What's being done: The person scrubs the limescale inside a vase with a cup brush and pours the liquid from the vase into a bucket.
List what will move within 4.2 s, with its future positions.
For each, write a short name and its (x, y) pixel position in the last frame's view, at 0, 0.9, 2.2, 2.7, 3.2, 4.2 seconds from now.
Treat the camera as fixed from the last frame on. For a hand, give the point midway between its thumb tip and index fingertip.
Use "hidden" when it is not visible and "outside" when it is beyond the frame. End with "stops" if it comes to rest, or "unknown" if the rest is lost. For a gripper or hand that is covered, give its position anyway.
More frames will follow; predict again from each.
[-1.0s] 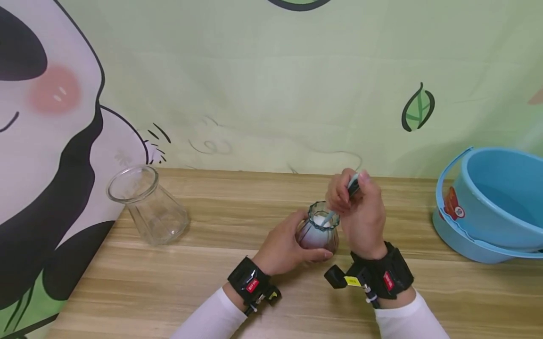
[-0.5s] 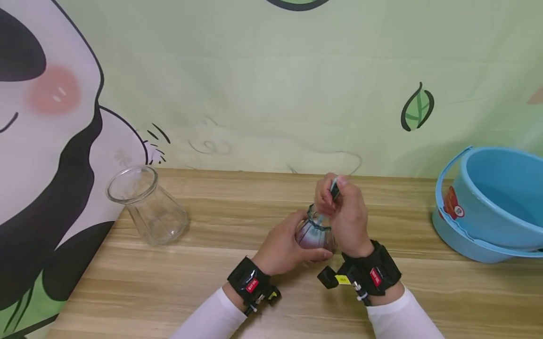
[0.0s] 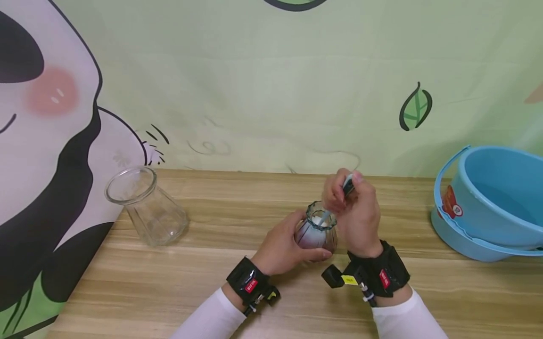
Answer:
blue cup brush with white sponge head: (335, 206) (326, 206) (325, 198) (325, 194) (325, 193) (327, 188)
right hand: (338, 185) (327, 187) (324, 171) (325, 166) (326, 163) (328, 154)

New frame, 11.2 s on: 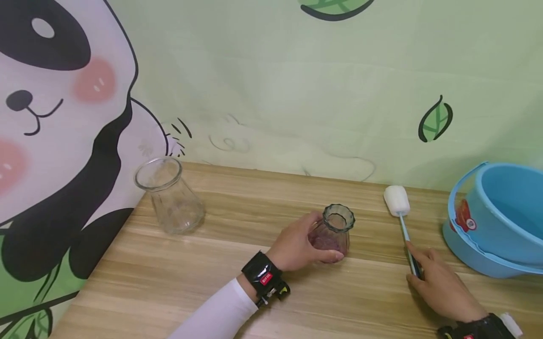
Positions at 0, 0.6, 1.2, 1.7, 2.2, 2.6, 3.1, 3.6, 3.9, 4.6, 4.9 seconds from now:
purple and gray ribbed glass vase: (331, 234) (331, 234) (330, 234) (331, 233) (331, 233) (331, 232) (332, 231) (331, 231) (339, 227) (399, 199) (423, 188)
right hand: (393, 252) (384, 248) (341, 231) (321, 223) (320, 224) (320, 223) (321, 223) (320, 223) (328, 218) (397, 181) (425, 171)

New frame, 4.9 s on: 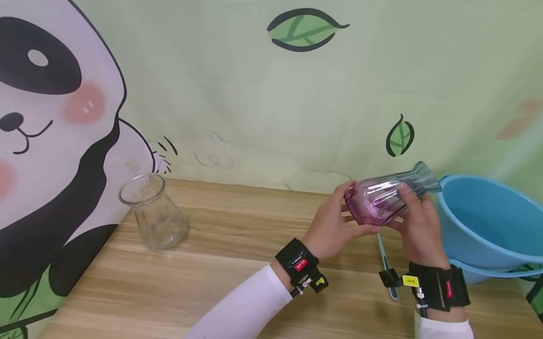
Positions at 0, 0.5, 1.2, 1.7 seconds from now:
purple and gray ribbed glass vase: (389, 196) (421, 184) (434, 174) (445, 175)
left hand: (357, 201) (379, 182) (408, 160) (423, 160)
right hand: (390, 180) (420, 174) (430, 176) (435, 180)

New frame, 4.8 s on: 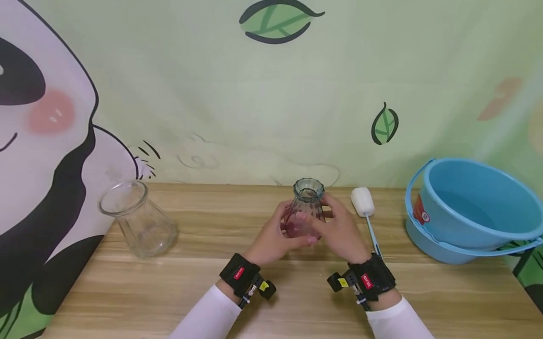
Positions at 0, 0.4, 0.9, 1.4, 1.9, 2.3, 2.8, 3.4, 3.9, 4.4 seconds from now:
purple and gray ribbed glass vase: (303, 211) (297, 215) (294, 216) (294, 215) (296, 215) (296, 215) (296, 215) (294, 214) (280, 208) (244, 193)
left hand: (301, 215) (296, 216) (293, 217) (293, 217) (293, 217) (294, 216) (294, 217) (294, 217) (279, 209) (243, 195)
right hand: (298, 200) (291, 206) (288, 207) (289, 208) (289, 207) (289, 207) (289, 207) (286, 207) (273, 201) (244, 187)

